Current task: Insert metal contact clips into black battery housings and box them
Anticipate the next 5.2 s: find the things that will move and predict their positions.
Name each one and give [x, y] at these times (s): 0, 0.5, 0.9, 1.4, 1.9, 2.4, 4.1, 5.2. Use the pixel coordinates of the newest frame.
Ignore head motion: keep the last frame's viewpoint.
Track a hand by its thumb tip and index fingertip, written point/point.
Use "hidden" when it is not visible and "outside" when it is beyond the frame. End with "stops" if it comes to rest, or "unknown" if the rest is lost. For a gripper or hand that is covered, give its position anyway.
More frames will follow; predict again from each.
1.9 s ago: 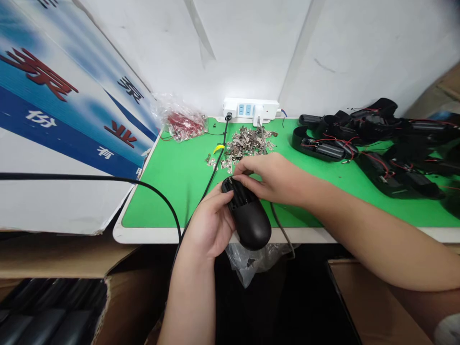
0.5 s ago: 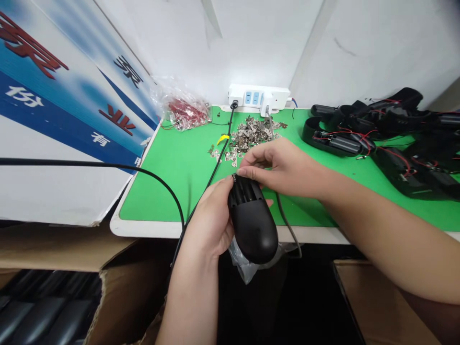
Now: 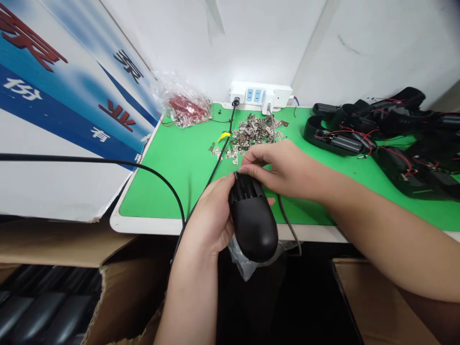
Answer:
small metal contact clip: [238, 172] [242, 172] [246, 170] [247, 173] [247, 174] [246, 172] hidden hidden
right hand: [243, 169]/[247, 176] [245, 174]/[249, 173] [254, 174]/[260, 181] [255, 176]/[264, 182] [257, 177]/[265, 184] [255, 177]/[265, 185] [237, 210]/[253, 217] [238, 149]/[251, 161]

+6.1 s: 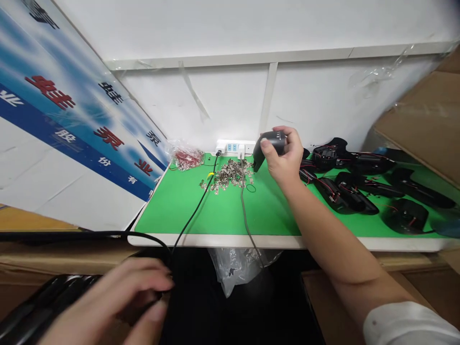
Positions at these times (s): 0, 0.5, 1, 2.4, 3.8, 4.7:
black battery housing: [269, 148] [220, 183] [231, 215] stops
small metal contact clip: hidden hidden hidden [251, 172] [224, 197] [228, 196]
right hand: [261, 143]/[271, 131] [239, 187]/[242, 166] [252, 183]/[247, 179] [254, 174]/[253, 173] [228, 200]/[222, 200] [233, 197]/[232, 201]

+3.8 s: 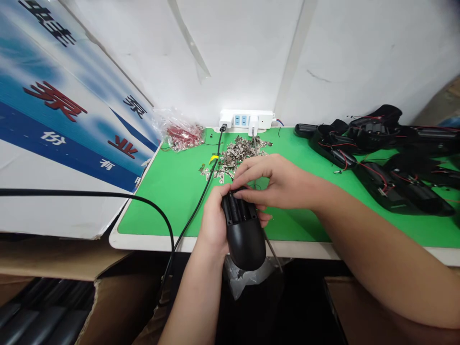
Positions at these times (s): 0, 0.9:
right hand: [239, 195]/[230, 196] [246, 190]/[244, 196]

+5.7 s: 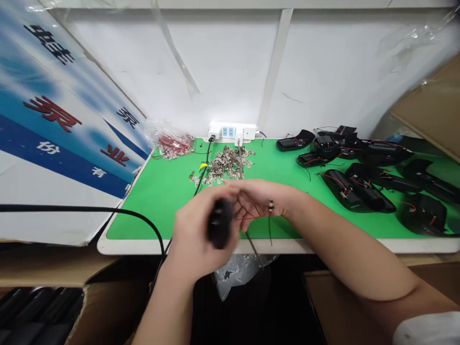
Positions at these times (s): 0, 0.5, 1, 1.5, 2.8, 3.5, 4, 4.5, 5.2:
black battery housing: [220, 222] [191, 209] [179, 228] [201, 234] [201, 232] [205, 233] stops
left hand: [231, 217]/[233, 196] [163, 192]/[185, 194] [152, 192]/[194, 202] [192, 188]/[207, 196] [196, 188]/[215, 214] [199, 188]/[225, 199] [199, 189]/[214, 215] unknown
right hand: [221, 181]/[225, 211] [206, 189]/[212, 186] [209, 178]/[207, 174] [193, 229]/[190, 224] [201, 220]/[196, 222] [200, 221]/[197, 228] [200, 224]/[195, 229] [199, 224]/[195, 226] [199, 228]/[196, 229]

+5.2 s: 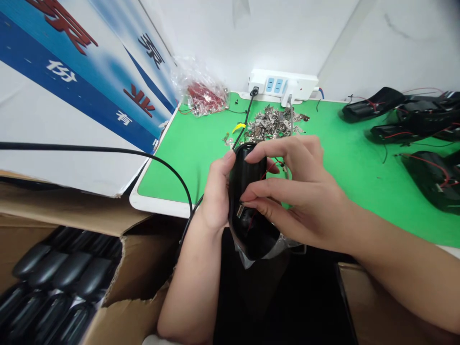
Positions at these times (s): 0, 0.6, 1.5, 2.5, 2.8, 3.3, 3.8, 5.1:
black battery housing: [251, 203] [250, 203] [250, 197] [238, 185] [240, 187] [242, 182] [243, 184] [265, 182]
left hand: [231, 148]/[257, 145] [227, 145]/[262, 147] [227, 143]/[255, 149] [200, 161]/[252, 155] [210, 166]/[253, 156] [207, 145]/[251, 156] [223, 134]/[255, 155] [258, 154]/[256, 144]
right hand: [251, 198]/[245, 199] [252, 199]/[242, 203] [243, 204]/[255, 184] [244, 205]/[245, 215] [246, 210]/[248, 219] [236, 201]/[250, 206] [297, 110]/[319, 143] [267, 131]/[261, 135]

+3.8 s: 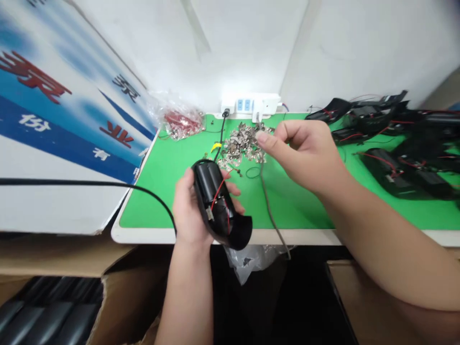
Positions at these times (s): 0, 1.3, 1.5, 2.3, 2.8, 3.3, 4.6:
black battery housing: [219, 205] [243, 198] [242, 198] [246, 204] [244, 215] [245, 212] [247, 219]
small metal contact clip: hidden [235, 151] [251, 138] [225, 169] [231, 176] [236, 173] [237, 181]
left hand: [194, 164]/[228, 176] [231, 174]/[231, 164] [235, 179]/[234, 165] [238, 183]/[239, 165] [233, 172]/[242, 176] [232, 170]/[238, 179] [236, 181]/[243, 191]
right hand: [252, 138]/[279, 160] [241, 150]/[237, 154] [253, 142]/[246, 139] [237, 168]/[225, 176] [237, 178]/[227, 180] [242, 172]/[243, 181] [246, 183]/[254, 187]

